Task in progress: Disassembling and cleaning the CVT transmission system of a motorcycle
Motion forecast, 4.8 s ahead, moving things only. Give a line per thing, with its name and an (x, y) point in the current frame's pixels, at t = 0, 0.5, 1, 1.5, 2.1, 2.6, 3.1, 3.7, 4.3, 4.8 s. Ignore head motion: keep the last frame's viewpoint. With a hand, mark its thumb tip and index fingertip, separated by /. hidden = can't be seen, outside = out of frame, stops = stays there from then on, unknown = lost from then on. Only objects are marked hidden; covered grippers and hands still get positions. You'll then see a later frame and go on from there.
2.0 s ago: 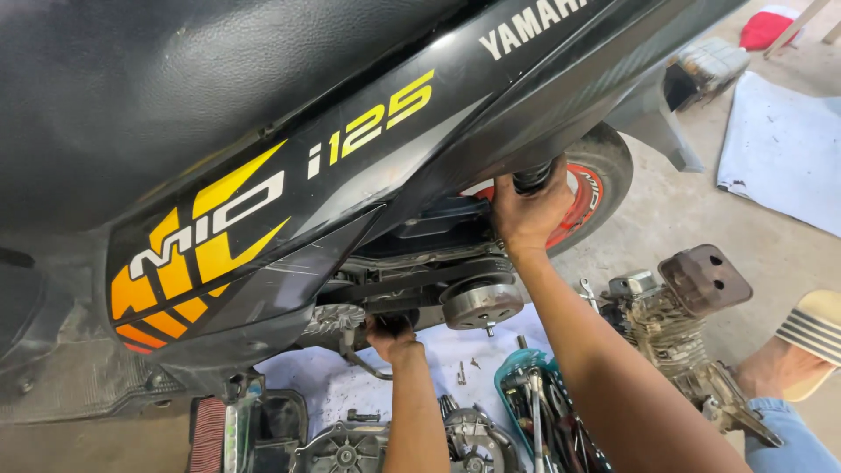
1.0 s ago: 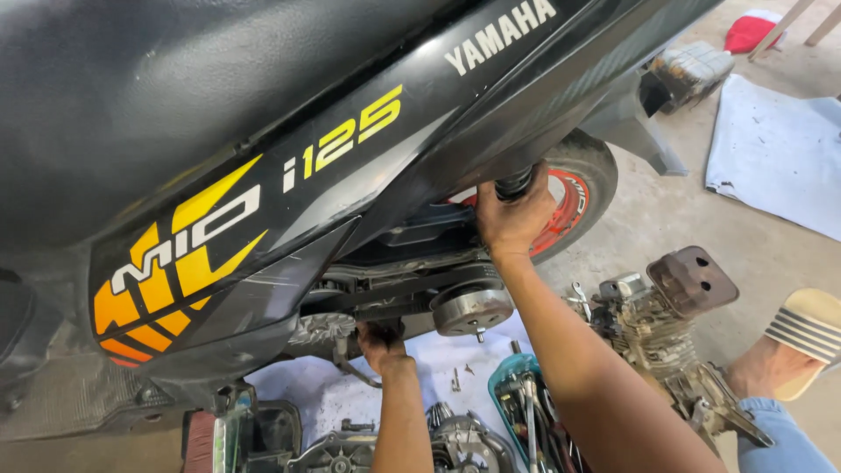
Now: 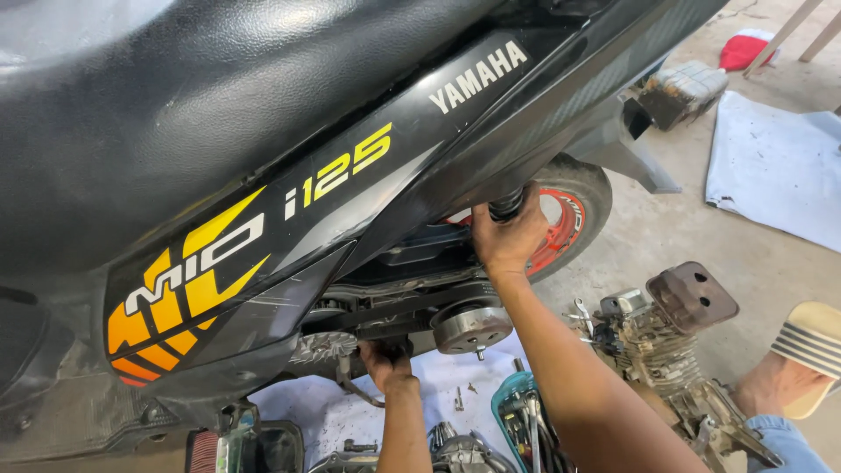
black cleaning rag: (389, 348) (383, 345) (378, 350) (380, 348) (379, 350) (378, 352) (420, 447) outside (528, 437) (489, 425)
left hand: (364, 337)/(368, 327) (362, 341)/(366, 334) (363, 339)/(363, 336) (363, 339)/(368, 333) (363, 342)/(360, 338) (385, 341)/(368, 337) (395, 419)/(411, 418) (380, 442)/(357, 416) (307, 450)/(296, 439) (305, 446)/(293, 432)
right hand: (478, 196)/(510, 187) (476, 192)/(507, 187) (478, 190)/(508, 193) (478, 195)/(511, 184) (477, 193)/(514, 183) (476, 189)/(511, 179) (473, 193)/(506, 184) (419, 461)/(436, 412) (481, 315)/(501, 297) (434, 324)/(451, 304)

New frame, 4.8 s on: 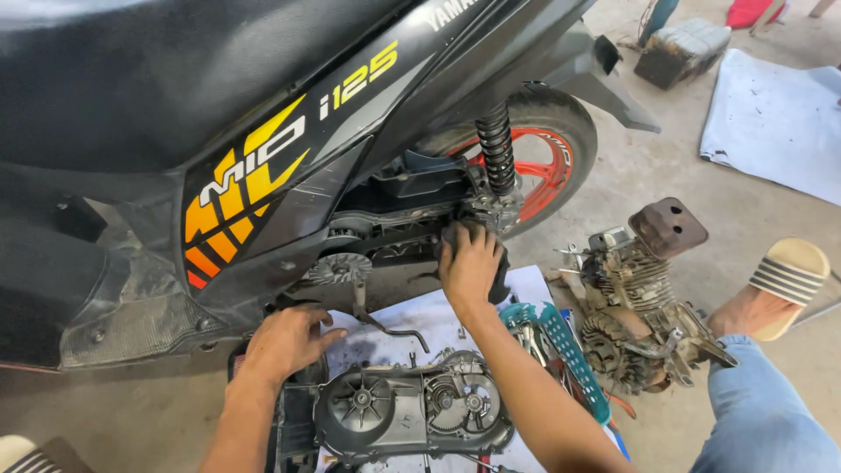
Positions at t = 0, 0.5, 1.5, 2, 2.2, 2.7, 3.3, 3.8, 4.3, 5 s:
black cleaning rag: (481, 263) (390, 270) (407, 286) (391, 300) (391, 286) (436, 403) (450, 403) stops
right hand: (442, 247)/(456, 229) (415, 254)/(415, 252) (440, 274)/(436, 274) (438, 285)/(429, 278) (413, 282)/(406, 282) (427, 372)/(440, 375) (397, 230)/(398, 257) (441, 275)/(456, 288) (438, 263)/(507, 248) (488, 253)/(490, 270)

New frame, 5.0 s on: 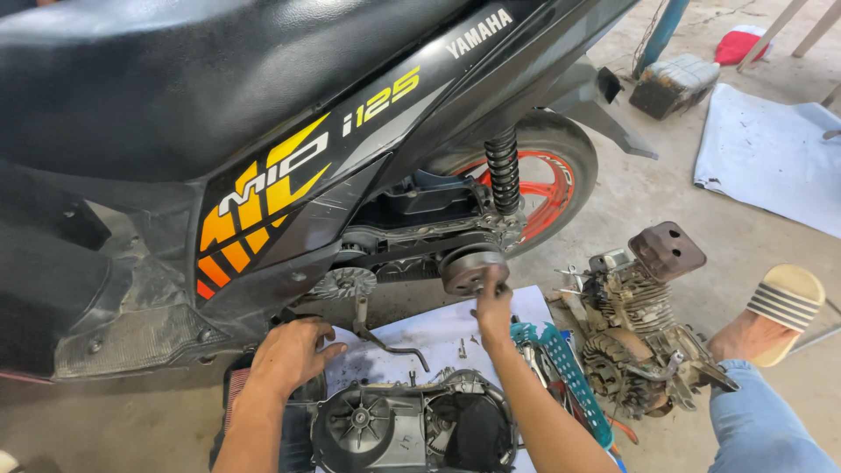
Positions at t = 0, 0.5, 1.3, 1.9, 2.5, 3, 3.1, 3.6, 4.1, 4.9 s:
left hand: (336, 352)/(327, 342) (337, 352)/(327, 344) (371, 295)/(343, 272) (376, 271)/(318, 272) (356, 253)/(315, 302) (344, 277)/(318, 304) (355, 265)/(315, 305) (381, 274)/(323, 277) (374, 275)/(328, 284) (350, 270)/(314, 288)
right hand: (493, 268)/(493, 285) (481, 222)/(525, 197) (438, 281)/(467, 242) (433, 299)/(467, 237) (438, 293)/(479, 234) (440, 301)/(487, 253) (439, 302)/(491, 254) (436, 298)/(492, 253) (440, 294)/(492, 254) (469, 264)/(504, 280)

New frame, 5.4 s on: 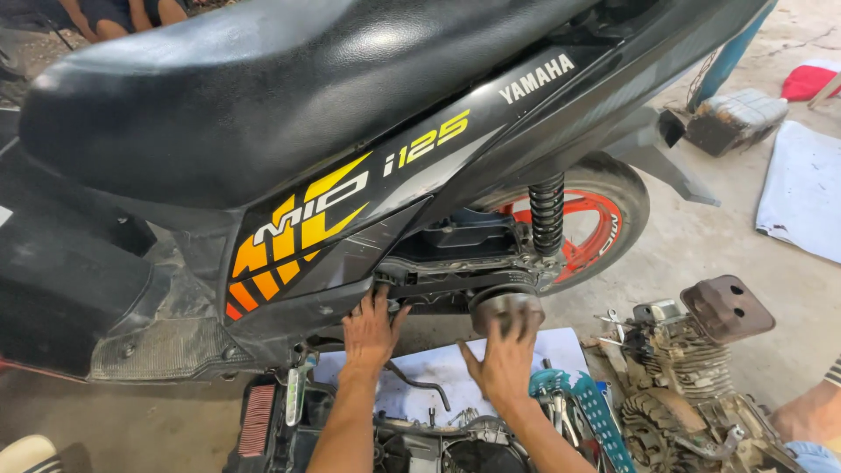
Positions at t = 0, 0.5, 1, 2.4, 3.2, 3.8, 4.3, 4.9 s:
left hand: (407, 310)/(382, 286) (389, 304)/(370, 289) (374, 301)/(346, 296) (351, 314)/(337, 333) (403, 308)/(370, 297) (399, 303)/(363, 298) (362, 309)/(341, 314) (391, 300)/(363, 301)
right hand: (459, 342)/(490, 311) (460, 331)/(517, 294) (463, 322)/(525, 293) (469, 320)/(526, 291) (469, 324)/(521, 291) (467, 320)/(521, 289) (463, 321)/(514, 289) (470, 324)/(505, 291)

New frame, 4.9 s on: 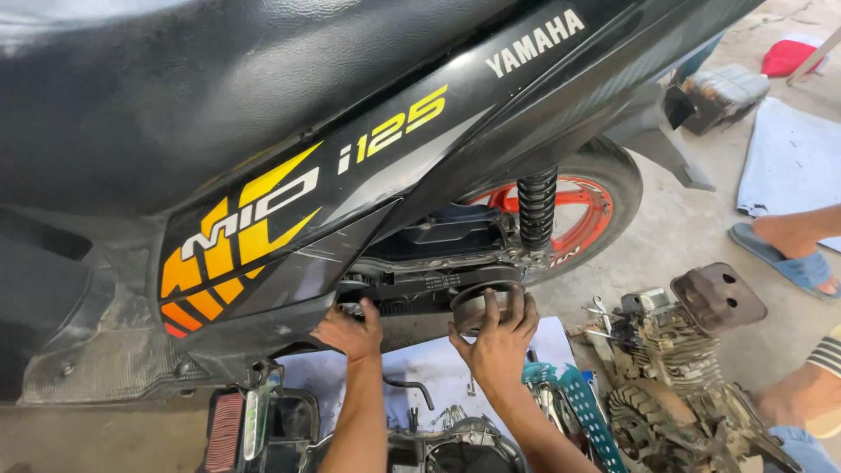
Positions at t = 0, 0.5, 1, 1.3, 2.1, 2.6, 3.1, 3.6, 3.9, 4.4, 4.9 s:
black cleaning rag: (473, 462) (473, 462) (473, 462) (473, 462) (473, 462) outside (462, 412) (445, 373) (447, 401) (422, 394) (431, 412)
round metal clutch bell: (488, 311) (488, 309) (497, 310) (491, 304) (488, 298) stops
left hand: (364, 299)/(333, 300) (342, 300)/(312, 296) (373, 317)/(333, 293) (379, 330)/(349, 296) (353, 345)/(335, 308) (393, 415)/(382, 441) (444, 427)/(431, 398) (426, 370)/(415, 362) (384, 422)/(373, 402) (366, 419)/(359, 412) (374, 427)/(368, 405)
right hand: (450, 325)/(489, 291) (438, 353)/(455, 305) (498, 313)/(537, 300) (469, 310)/(530, 292) (482, 306)/(534, 299) (460, 456)/(482, 427) (461, 426)/(468, 390) (447, 402)/(448, 356) (445, 421)/(446, 395) (427, 415)/(423, 395) (434, 408)/(437, 383)

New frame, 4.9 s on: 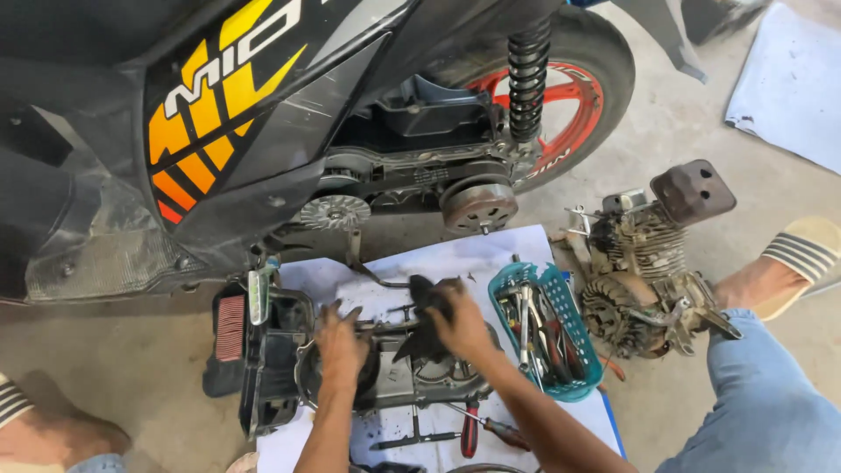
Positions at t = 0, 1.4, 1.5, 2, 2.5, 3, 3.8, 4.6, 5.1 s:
black cleaning rag: (427, 319) (472, 319) (484, 330) (484, 332) (478, 325) (468, 328) (462, 345) (461, 332) (440, 362)
left hand: (373, 339)/(366, 319) (434, 331)/(435, 321) (434, 331)/(435, 321) (433, 332)/(433, 322) (432, 336)/(433, 324) (434, 331)/(430, 325) stops
right hand: (430, 316)/(433, 294) (474, 342)/(471, 322) (485, 339)/(486, 322) (472, 303)/(480, 312) (472, 300)/(475, 305) (470, 342)/(471, 318) (470, 340)/(469, 329) (469, 337)/(463, 328) (454, 381)/(448, 377)

